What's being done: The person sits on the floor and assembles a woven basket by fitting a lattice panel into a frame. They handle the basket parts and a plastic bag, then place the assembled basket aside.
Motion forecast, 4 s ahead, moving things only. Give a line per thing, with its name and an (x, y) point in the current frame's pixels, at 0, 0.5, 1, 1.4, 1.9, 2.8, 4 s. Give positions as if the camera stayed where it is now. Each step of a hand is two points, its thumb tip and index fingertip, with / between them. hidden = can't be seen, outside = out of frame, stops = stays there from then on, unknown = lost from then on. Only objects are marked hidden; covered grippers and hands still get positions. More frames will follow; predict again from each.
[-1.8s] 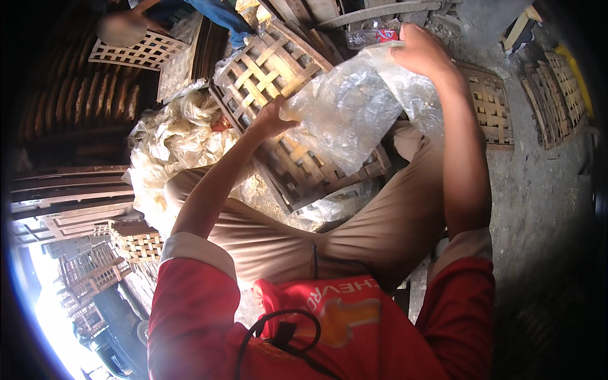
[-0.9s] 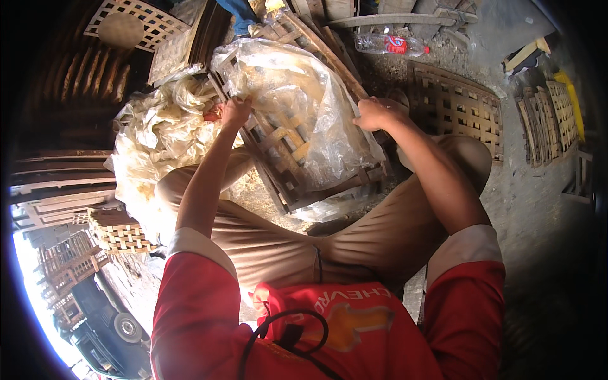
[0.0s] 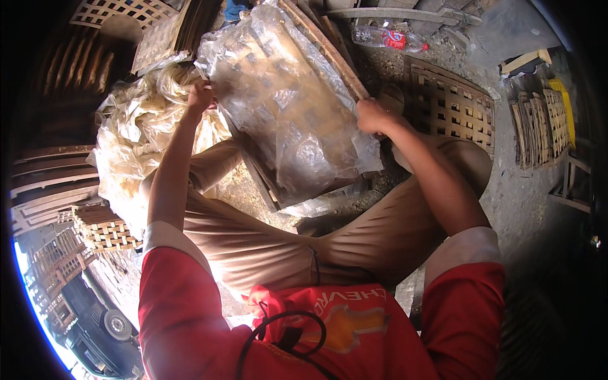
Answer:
clear plastic sheet: (285, 103) (289, 102) (282, 110) (274, 112) (273, 105) (322, 102) (322, 102)
left hand: (215, 86)/(213, 81) (233, 60)/(228, 47) (290, 25)/(289, 18) (287, 21)/(281, 18) (283, 14)/(279, 13) (408, 36)/(417, 23) (289, 169)/(294, 138)
right hand: (365, 120)/(365, 119) (361, 100)/(365, 91) (367, 135)/(361, 103) (387, 135)/(380, 97) (391, 128)/(394, 113) (487, 88)/(482, 67) (405, 141)/(406, 140)

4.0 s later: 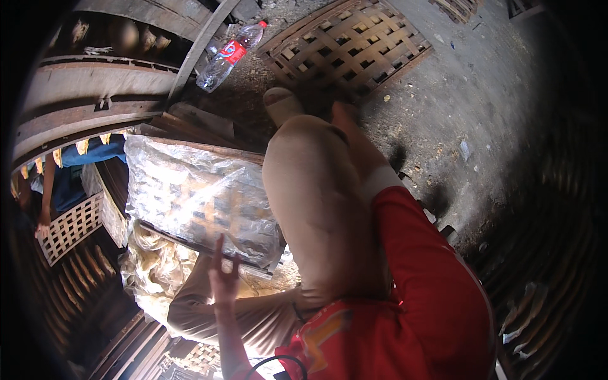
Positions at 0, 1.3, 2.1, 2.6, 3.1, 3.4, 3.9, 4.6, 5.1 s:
woven bamboo lattice panel: (348, 49) (479, 124) (458, 112) (441, 86) (444, 96) (444, 93) (444, 103) (447, 90) (451, 83)
left hand: (241, 256)/(224, 234) (435, 218)/(429, 143) (400, 156)/(418, 128) (393, 142)/(401, 105) (382, 155)/(389, 110) (373, 161)/(382, 112) (371, 163)/(383, 112) (381, 162)/(386, 114) (376, 167)/(383, 117)
right hand: (336, 111)/(336, 109) (561, 81)/(539, 78) (486, 131)/(484, 112) (425, 160)/(435, 135) (431, 154)/(430, 124) (457, 133)/(458, 122) (444, 145)/(440, 123) (389, 226)/(399, 179) (411, 173)/(423, 139)

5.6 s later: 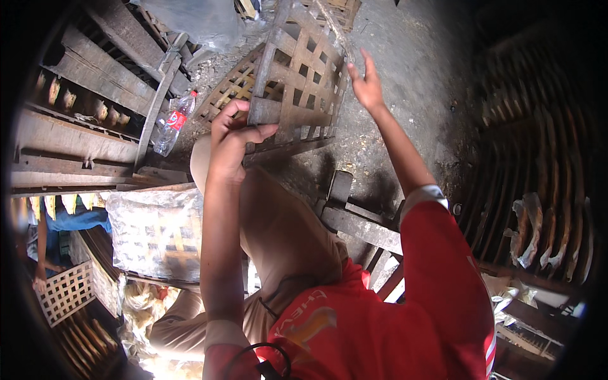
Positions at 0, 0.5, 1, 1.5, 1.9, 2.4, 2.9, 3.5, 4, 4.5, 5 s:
woven bamboo lattice panel: (302, 78) (327, 94) (331, 95) (331, 95) (325, 97) (332, 74) (336, 51) (326, 82) (338, 95) (341, 94) (334, 95)
left hand: (259, 138)/(259, 111) (260, 151)/(266, 120) (259, 158)/(263, 127) (260, 159)/(263, 128) (257, 161)/(262, 130) (266, 152)/(261, 120) (283, 79)/(278, 10) (286, 121)/(282, 85) (283, 131)/(290, 97) stops
right hand: (350, 63)/(363, 50) (374, 63)/(379, 55) (387, 82)/(394, 73) (385, 77)/(393, 74) (378, 81)/(385, 70) (396, 54)/(389, 37) outside (361, 18)/(361, 2) (316, 79)/(342, 56) (315, 71)/(343, 53) (318, 77)/(334, 54)

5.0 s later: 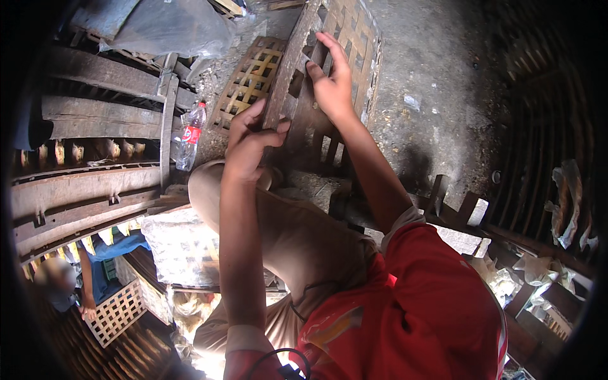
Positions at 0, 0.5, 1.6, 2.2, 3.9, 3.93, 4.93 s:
woven bamboo lattice panel: (328, 84) (327, 95) (321, 100) (316, 99) (311, 74) (313, 74) (348, 77)
left hand: (280, 138)/(282, 101) (281, 145)/(282, 105) (281, 141)/(280, 107) (279, 139)/(282, 104) (288, 135)/(290, 100) (290, 135)/(293, 100) (308, 147)/(326, 112)
right hand: (310, 65)/(318, 36) (320, 72)/(326, 43) (313, 79)/(313, 66) (303, 93)/(298, 66) (314, 76)/(308, 62) (318, 73)/(312, 59) (416, 58)/(396, 53)

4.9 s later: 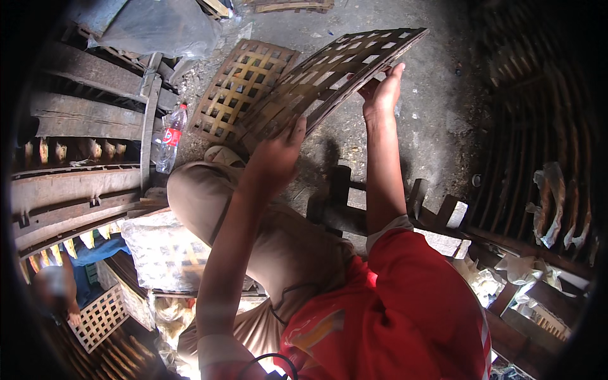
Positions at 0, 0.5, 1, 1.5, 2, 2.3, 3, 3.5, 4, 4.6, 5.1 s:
woven bamboo lattice panel: (328, 81) (329, 80) (326, 65) (331, 76) (312, 97) (301, 60) (305, 72) (299, 80) (297, 51) (329, 47) (328, 58)
left hand: (285, 151)/(304, 116) (281, 152)/(300, 116) (280, 144)/(282, 106) (283, 142)/(285, 111) (285, 134)/(294, 110) (278, 131)/(279, 101) (278, 137)/(289, 101) (278, 131)/(287, 102) (283, 133)/(282, 89) (298, 139)/(304, 96) (229, 77)/(195, 78)
right hand: (397, 63)/(376, 58) (353, 63)/(363, 62) (309, 70)/(333, 61) (358, 64)/(382, 53) (315, 49)/(324, 46) (414, 48)/(415, 54) (331, 20)/(345, 23) (318, 28)/(334, 32) (261, 50)/(294, 28) (319, 65)/(343, 41) (404, 61)/(416, 39)

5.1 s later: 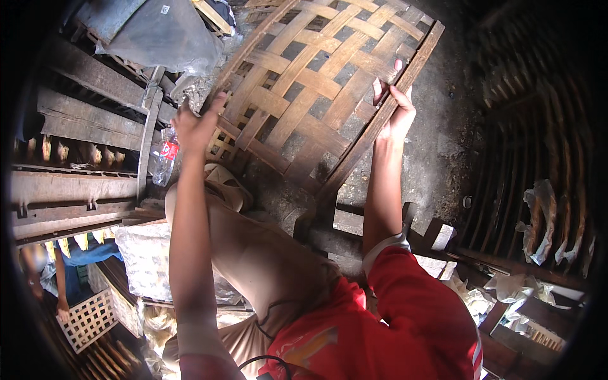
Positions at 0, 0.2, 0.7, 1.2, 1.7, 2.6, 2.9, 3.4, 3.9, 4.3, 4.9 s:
woven bamboo lattice panel: (318, 85) (321, 83) (289, 89) (281, 87) (275, 99) (288, 116) (282, 108) (295, 108) (310, 100) (314, 97) (288, 94)
left hand: (225, 99)/(194, 97) (233, 103)/(206, 108) (236, 105)/(232, 111) (249, 118)/(237, 111) (243, 120)/(234, 116) (247, 122)/(243, 121) (228, 112)/(226, 114) (210, 114)/(207, 122) (222, 115)/(222, 125) (224, 115)/(225, 125) (207, 103)/(210, 116)
right hand: (391, 88)/(404, 66) (390, 96)/(398, 71) (384, 96)/(401, 99) (331, 74)/(344, 84) (343, 73)/(358, 80) (324, 68)/(342, 64) (345, 111)/(363, 115) (368, 124)/(360, 122) (426, 123)/(386, 96) (422, 149)/(381, 92) (384, 114)/(359, 99)

